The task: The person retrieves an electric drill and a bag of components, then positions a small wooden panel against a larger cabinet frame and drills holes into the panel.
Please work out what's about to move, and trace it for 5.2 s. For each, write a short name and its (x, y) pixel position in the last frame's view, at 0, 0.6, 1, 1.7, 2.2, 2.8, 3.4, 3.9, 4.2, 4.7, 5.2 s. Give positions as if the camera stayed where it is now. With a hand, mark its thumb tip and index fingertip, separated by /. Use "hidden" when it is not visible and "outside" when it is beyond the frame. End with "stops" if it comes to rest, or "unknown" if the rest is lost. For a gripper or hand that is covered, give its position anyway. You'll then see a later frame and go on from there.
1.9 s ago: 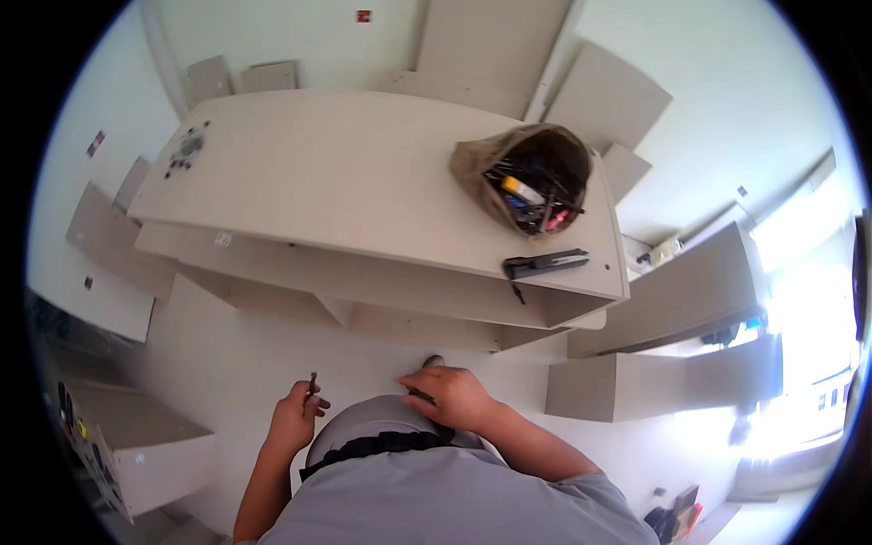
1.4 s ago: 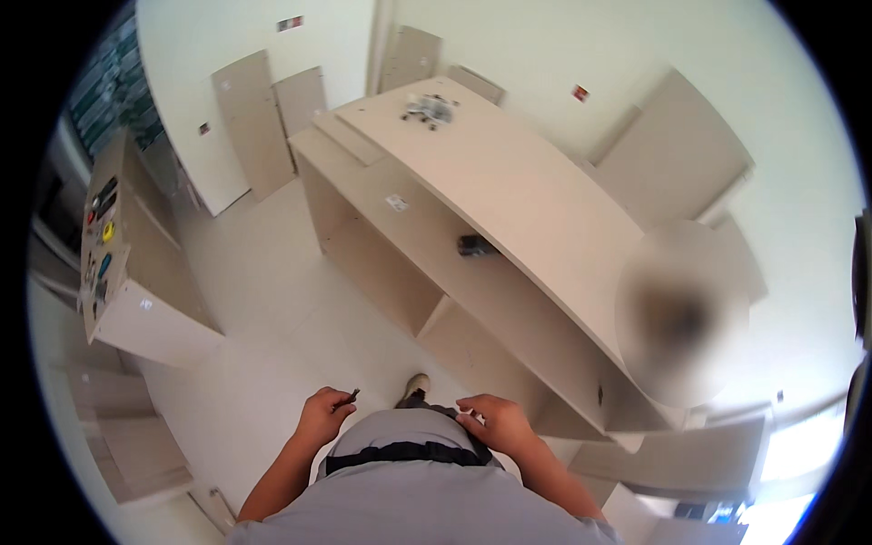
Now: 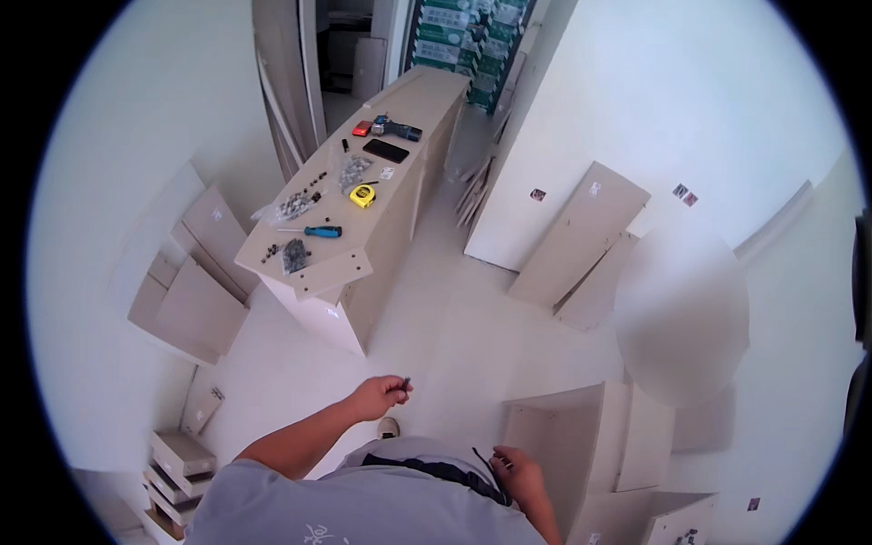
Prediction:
grey and red cordless drill: outside outside outside outside outside outside (574, 539) (586, 532) outside outside outside
metal drill bit: (405, 386) (451, 257) (483, 259) (521, 451) (556, 468) (602, 487) (604, 492) (594, 516) (589, 528) (580, 544) hidden
left hand: (402, 394)/(410, 390) (450, 271)/(449, 269) (481, 264)/(484, 264) (517, 449)/(523, 449) (482, 439)/(483, 435) (607, 479)/(605, 487) (608, 489)/(607, 496) (600, 497)/(588, 507) (597, 522)/(586, 532) outside (535, 498)/(531, 492)
right hand: (492, 462)/(497, 451) (521, 360)/(524, 354) (525, 377)/(529, 378) outside outside (510, 539)/(525, 540) (511, 524)/(535, 531) (523, 526)/(555, 531) outside outside outside

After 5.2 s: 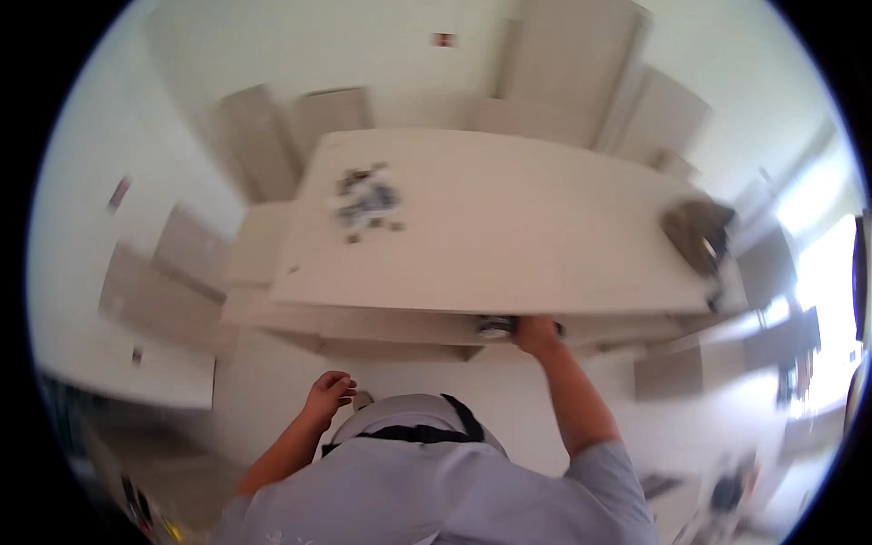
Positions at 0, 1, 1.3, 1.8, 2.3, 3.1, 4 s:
grey and red cordless drill: (501, 327) hidden hidden (406, 321) hidden hidden hidden
small narrow wooden board with holes: hidden outside outside (204, 385) (274, 307) (268, 311) (170, 249)
rectangular wooden panel with pencil marks: (259, 244) (259, 244) (259, 244) (259, 244) (259, 244) (289, 245) (300, 230)
left hand: (348, 378)/(350, 376) (238, 513)/(219, 514) outside (229, 408)/(210, 373) (279, 323)/(277, 288) (261, 264)/(257, 274) (269, 270)/(274, 264)
right hand: (513, 323)/(514, 307) (422, 308)/(422, 299) (370, 337)/(370, 332) (311, 373)/(302, 370) (337, 358)/(335, 353) (298, 337)/(290, 315) (185, 286)/(201, 278)

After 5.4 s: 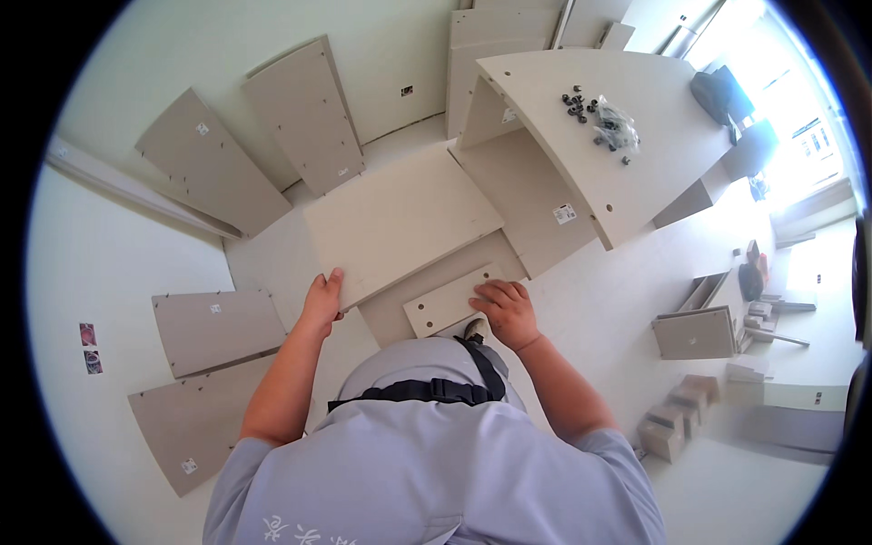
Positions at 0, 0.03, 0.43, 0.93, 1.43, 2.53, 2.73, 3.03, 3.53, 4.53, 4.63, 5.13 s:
small narrow wooden board with holes: (452, 301) (453, 300) (455, 277) (456, 281) (452, 273) (484, 255) (493, 251) hidden hidden hidden hidden (461, 268)
rectangular wooden panel with pencil marks: (402, 225) (402, 225) (400, 223) (400, 220) (399, 220) (392, 224) (397, 223) (392, 221) (395, 228) (373, 242) stops
left hand: (338, 266)/(339, 284) (338, 266)/(339, 284) (336, 268)/(336, 284) (333, 263)/(333, 279) (329, 261)/(331, 279) (328, 275)/(322, 289) (332, 275)/(326, 290) (335, 278)/(326, 290) (455, 268)/(433, 217) (416, 296)/(397, 247) (418, 293)/(398, 245) (402, 286)/(383, 238)
right hand: (487, 308)/(475, 301) (487, 307)/(475, 300) (480, 304)/(475, 275) (478, 297)/(481, 270) (489, 271)/(489, 255) (477, 295)/(475, 272) (483, 286)/(480, 265) (488, 258)/(483, 233) (495, 259)/(483, 235) (464, 287)/(439, 270) (464, 286)/(441, 269) (564, 263)/(560, 248)

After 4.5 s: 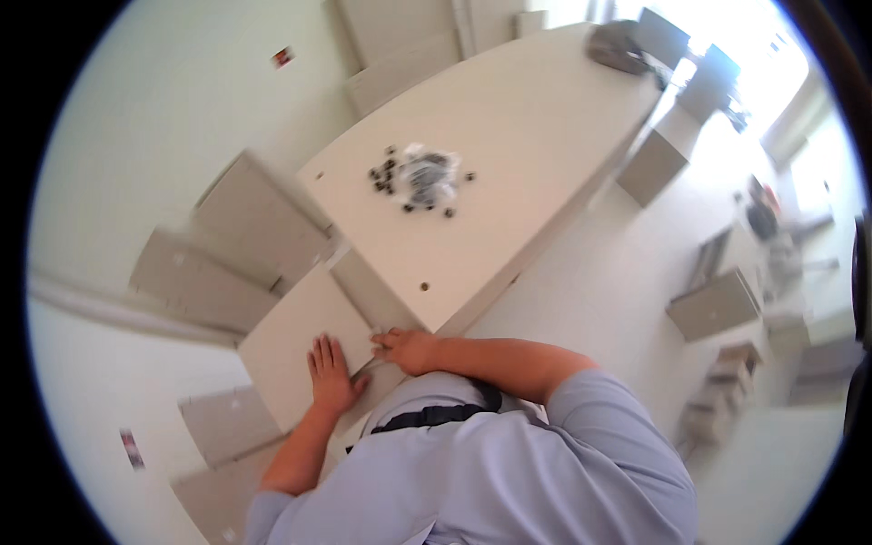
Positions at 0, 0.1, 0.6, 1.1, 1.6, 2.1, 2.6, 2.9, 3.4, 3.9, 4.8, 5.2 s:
grey and red cordless drill: hidden hidden (551, 187) (541, 243) (526, 312) (504, 390) (430, 371) (432, 368) (433, 371) (430, 369) (418, 362) (410, 354)
metal drill bit: hidden hidden hidden hidden hidden (452, 369) (409, 356) (412, 355) (414, 357) (413, 354) (406, 351) (401, 349)
left hand: (362, 376)/(332, 339) (364, 373)/(332, 337) (352, 368)/(322, 331) (344, 382)/(319, 347) (371, 380)/(337, 346) (379, 375)/(348, 339) (388, 380)/(357, 341) (373, 371)/(359, 340) (387, 378)/(362, 342) (373, 367)/(363, 341) stops
right hand: (400, 360)/(374, 350) (400, 360)/(374, 349) (495, 311)/(486, 297) (527, 179)/(519, 163) (574, 217)/(570, 203) (511, 415)/(506, 407) (445, 411)/(447, 383) (450, 409)/(447, 386) (449, 413)/(446, 390) (446, 410)/(443, 387) (440, 395)/(433, 368) (433, 388)/(422, 368)

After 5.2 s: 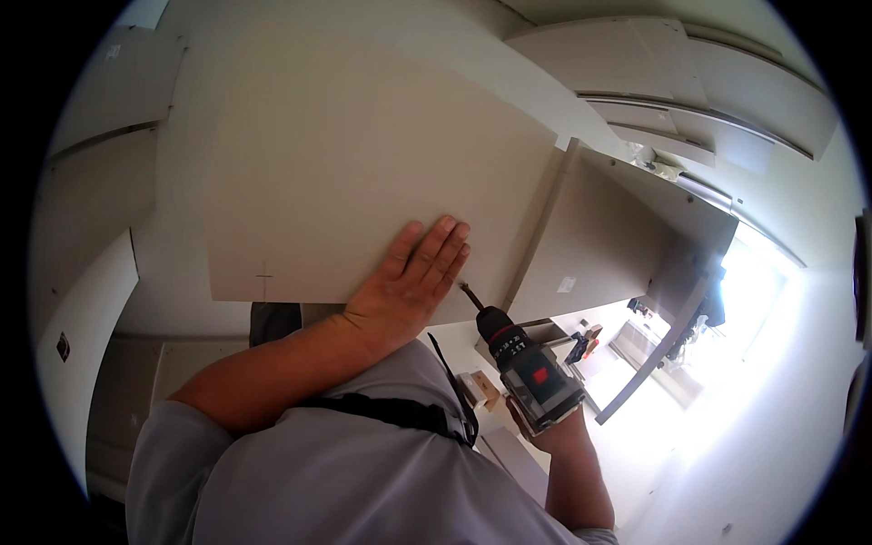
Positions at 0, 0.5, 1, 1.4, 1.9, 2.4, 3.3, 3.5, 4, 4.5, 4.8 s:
grey and red cordless drill: (531, 373) (533, 369) (531, 370) (529, 369) (526, 374) (529, 373) (528, 369) (527, 365) (520, 358) (555, 368) (508, 402)
metal drill bit: (471, 296) (470, 294) (469, 294) (469, 293) (468, 293) (467, 292) (466, 291) (465, 289) (464, 290) (490, 305) (474, 334)
left hand: (435, 288)/(457, 244) (435, 290)/(459, 245) (435, 293)/(455, 248) (435, 293)/(456, 249) (434, 295)/(456, 251) (436, 295)/(457, 251) (437, 295)/(456, 250) (436, 293)/(456, 249) (432, 288)/(455, 244) (427, 271)/(454, 225) (416, 281)/(445, 226)
right hand: (508, 403)/(513, 377) (511, 400)/(521, 362) (514, 402)/(523, 364) (517, 400)/(525, 362) (522, 400)/(528, 356) (520, 399)/(531, 354) (523, 394)/(529, 342) (524, 390)/(527, 340) (521, 391)/(525, 333) (536, 404)/(545, 375) (476, 416)/(486, 399)

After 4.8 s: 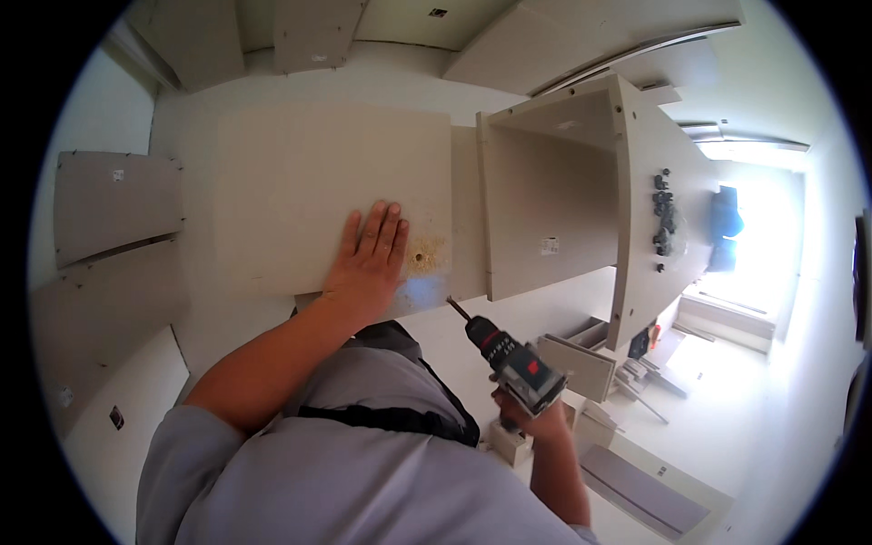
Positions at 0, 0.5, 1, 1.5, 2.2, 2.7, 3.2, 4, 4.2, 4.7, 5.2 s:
grey and red cordless drill: (520, 371) (543, 313) (533, 228) (553, 247) (553, 247) (553, 247) (553, 247) hidden hidden hidden hidden
metal drill bit: (458, 308) (560, 240) (519, 164) (532, 173) (532, 173) (532, 173) hidden hidden hidden hidden hidden
rectangular wooden panel with pencil marks: (338, 198) (338, 198) (338, 198) (326, 190) (333, 202) (336, 194) (380, 225) (536, 374) (549, 372) (553, 374) (601, 365)
left hand: (399, 282)/(401, 224) (381, 281)/(384, 220) (380, 270)/(378, 211) (381, 277)/(388, 210) (379, 409)/(383, 389) (241, 208)/(236, 202) (91, 217)/(140, 176) (94, 199)/(183, 151) (63, 197)/(162, 129) (139, 206)/(233, 142) (176, 191)/(259, 50)
right hand: (497, 397)/(500, 377) (524, 325)/(538, 302) (573, 238)/(572, 216) (430, 210)/(422, 184) (430, 208)/(438, 195) (433, 198)/(437, 188) (535, 449)/(567, 391) outside/(618, 532) outside outside/(614, 517) (573, 524)/(605, 515)

